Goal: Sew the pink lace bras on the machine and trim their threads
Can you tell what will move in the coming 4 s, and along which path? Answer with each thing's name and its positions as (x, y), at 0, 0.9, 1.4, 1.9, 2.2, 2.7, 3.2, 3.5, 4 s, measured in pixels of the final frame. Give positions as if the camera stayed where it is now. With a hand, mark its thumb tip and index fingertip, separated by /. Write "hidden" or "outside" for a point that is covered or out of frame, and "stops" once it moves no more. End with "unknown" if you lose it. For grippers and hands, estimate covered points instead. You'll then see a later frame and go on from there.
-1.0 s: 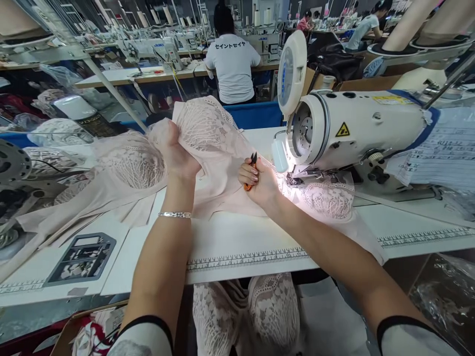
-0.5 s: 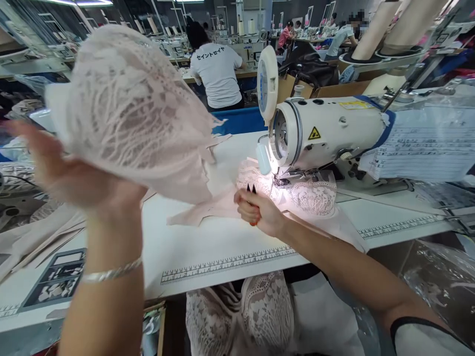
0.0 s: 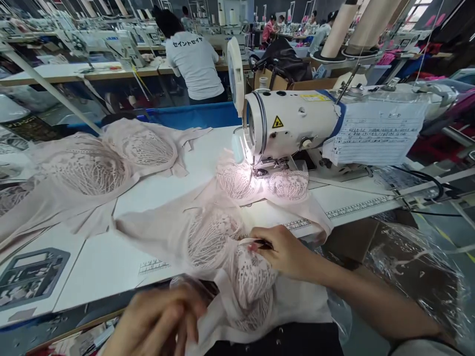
black and orange thread snips: (263, 244) (301, 263) (303, 270) (303, 282) (323, 318) (322, 310) (339, 293) (329, 280) (339, 275)
pink lace bra: (226, 262) (270, 337) outside outside outside (291, 316) (284, 318) (277, 306) (276, 304)
left hand: (198, 286)/(216, 296) (236, 287)/(217, 297) (234, 298)/(218, 308) (239, 298)/(223, 308) (262, 284)/(253, 289) (293, 309)/(291, 303) (260, 292)/(255, 294) (253, 294)/(248, 292) (247, 288)/(244, 291)
right hand: (246, 250)/(256, 258) (290, 276)/(304, 275) (302, 290)/(307, 278) (302, 300)/(305, 290) outside (290, 308)/(293, 318) (321, 308)/(323, 313) (315, 273)/(301, 280) (314, 274)/(326, 284)

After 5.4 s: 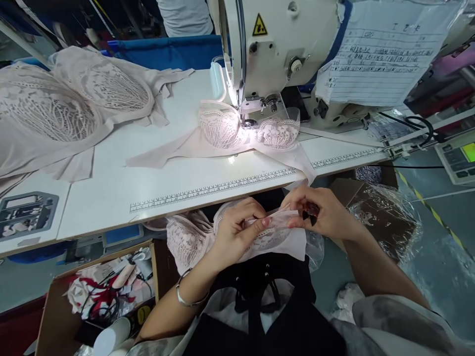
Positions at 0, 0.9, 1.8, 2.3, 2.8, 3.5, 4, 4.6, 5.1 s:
black and orange thread snips: (310, 212) (315, 211) (305, 206) (306, 203) (375, 198) (335, 185) (293, 238) (289, 214) (289, 219)
pink lace bra: (273, 235) (285, 232) (275, 234) (279, 231) (268, 221) (257, 224) (264, 230) (250, 261) (251, 269)
left hand: (275, 217)/(266, 232) (292, 220)/(290, 213) (286, 214)/(287, 220) (279, 211)/(274, 209) (241, 218)/(242, 219) (245, 220)/(238, 218) (267, 237)/(264, 231) (249, 249)/(220, 239) (224, 227)/(203, 237)
right hand: (283, 226)/(292, 212) (287, 214)/(298, 207) (280, 209)/(285, 203) (280, 202)/(288, 208) (343, 195)/(342, 199) (305, 186)/(311, 183) (277, 222)/(276, 233) (267, 225)/(295, 222) (283, 240)/(298, 231)

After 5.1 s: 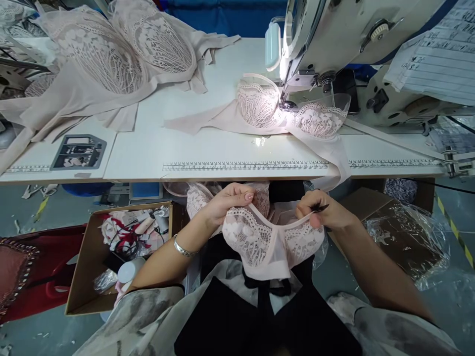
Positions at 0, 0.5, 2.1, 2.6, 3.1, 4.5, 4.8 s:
black and orange thread snips: (318, 209) (288, 185) (313, 117) (308, 122) (303, 128) stops
pink lace bra: (275, 243) (216, 237) (231, 195) stops
pink lace bra: (288, 120) (288, 120) (283, 121) (281, 118) (278, 118) (280, 122) (277, 119)
left hand: (256, 198)/(228, 205) (188, 206)/(175, 214) (269, 122)/(268, 133) (266, 122)/(277, 120) (264, 110)/(275, 117) (270, 124)/(280, 116) (267, 117)/(279, 113)
right hand: (310, 226)/(322, 224) (266, 192)/(273, 200) (308, 115)/(306, 112) unknown

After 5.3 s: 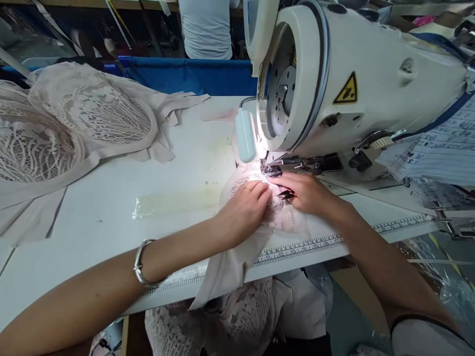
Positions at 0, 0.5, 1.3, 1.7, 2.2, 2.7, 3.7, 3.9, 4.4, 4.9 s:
black and orange thread snips: (287, 195) (291, 199) (291, 202) (290, 201) (291, 202) (292, 203) (292, 198) (290, 196) (308, 220) (376, 294)
pink lace bra: (256, 193) (243, 194) (239, 187) (235, 181) (231, 174) (230, 166) (223, 150) (217, 148) (222, 142) (222, 142)
pink lace bra: (67, 127) (67, 127) (67, 127) (67, 127) (67, 127) (67, 127) (67, 127) (67, 127) (56, 130) (145, 183)
left hand: (261, 198)/(270, 196) (264, 198)/(270, 195) (250, 188)/(260, 192) (254, 189)/(262, 192) (258, 192)/(261, 185) (260, 194)/(262, 198) (244, 180)/(257, 181) (244, 173)/(245, 167) (52, 175)/(62, 171) unknown
right hand: (292, 192)/(267, 183) (289, 185)/(270, 193) (282, 188)/(266, 191) (276, 192)/(265, 192) (275, 192)/(269, 195) (273, 194)/(270, 197) (293, 186)/(275, 193) (293, 186)/(275, 193) (309, 214)/(288, 217) (303, 280)/(299, 303)

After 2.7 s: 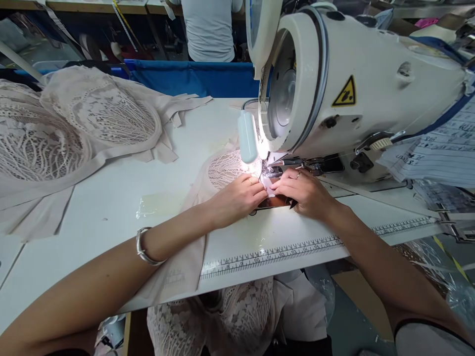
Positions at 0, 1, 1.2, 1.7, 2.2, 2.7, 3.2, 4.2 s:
black and orange thread snips: (293, 204) (293, 198) (291, 196) (309, 220) (374, 291) (278, 270) (271, 258) (254, 246)
pink lace bra: (232, 166) (226, 150) (220, 148) (224, 140) stops
pink lace bra: (76, 128) (76, 128) (76, 128) (62, 131) (146, 183) (249, 247) (253, 253) (243, 235)
left hand: (261, 194)/(264, 199) (246, 180)/(258, 181) (245, 174)/(246, 167) (61, 174)/(70, 170) unknown
right hand: (274, 194)/(272, 198) (294, 187)/(276, 193) (294, 186)/(277, 193) (310, 214)/(289, 217) (303, 277)/(299, 301) (254, 265)/(257, 274) (245, 259)/(267, 264) (249, 249)/(257, 255)

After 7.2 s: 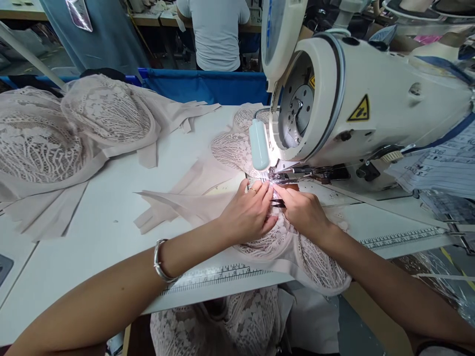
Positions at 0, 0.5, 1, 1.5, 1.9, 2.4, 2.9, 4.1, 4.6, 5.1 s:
black and orange thread snips: (279, 203) (283, 201) (284, 195) (303, 215) (290, 205) (291, 202) (293, 201) (295, 203) (301, 193) (280, 261)
pink lace bra: (233, 143) (233, 143) (233, 143) (233, 143) (233, 143) (233, 143) (233, 143) (233, 143) (233, 143) (201, 120)
pink lace bra: (289, 239) (290, 238) (283, 230) (282, 225) (280, 215) (279, 211) (279, 207) (277, 201) (270, 195) (279, 200)
left hand: (278, 214)/(273, 187) (271, 210)/(272, 207) (268, 206)/(267, 201) (273, 214)/(268, 215) (278, 216)/(267, 213) (277, 216)/(268, 207) (276, 212)/(273, 200) (274, 203)/(272, 191) (258, 174)/(258, 171) (134, 71)/(174, 70)
right hand: (288, 197)/(272, 185) (289, 196)/(274, 191) (287, 192)/(282, 196) (301, 210)/(288, 201) (299, 203)/(273, 186) (299, 198)/(273, 187) (295, 195)/(273, 188) (298, 193)/(276, 191) (297, 187)/(289, 178) (263, 254)/(259, 264)

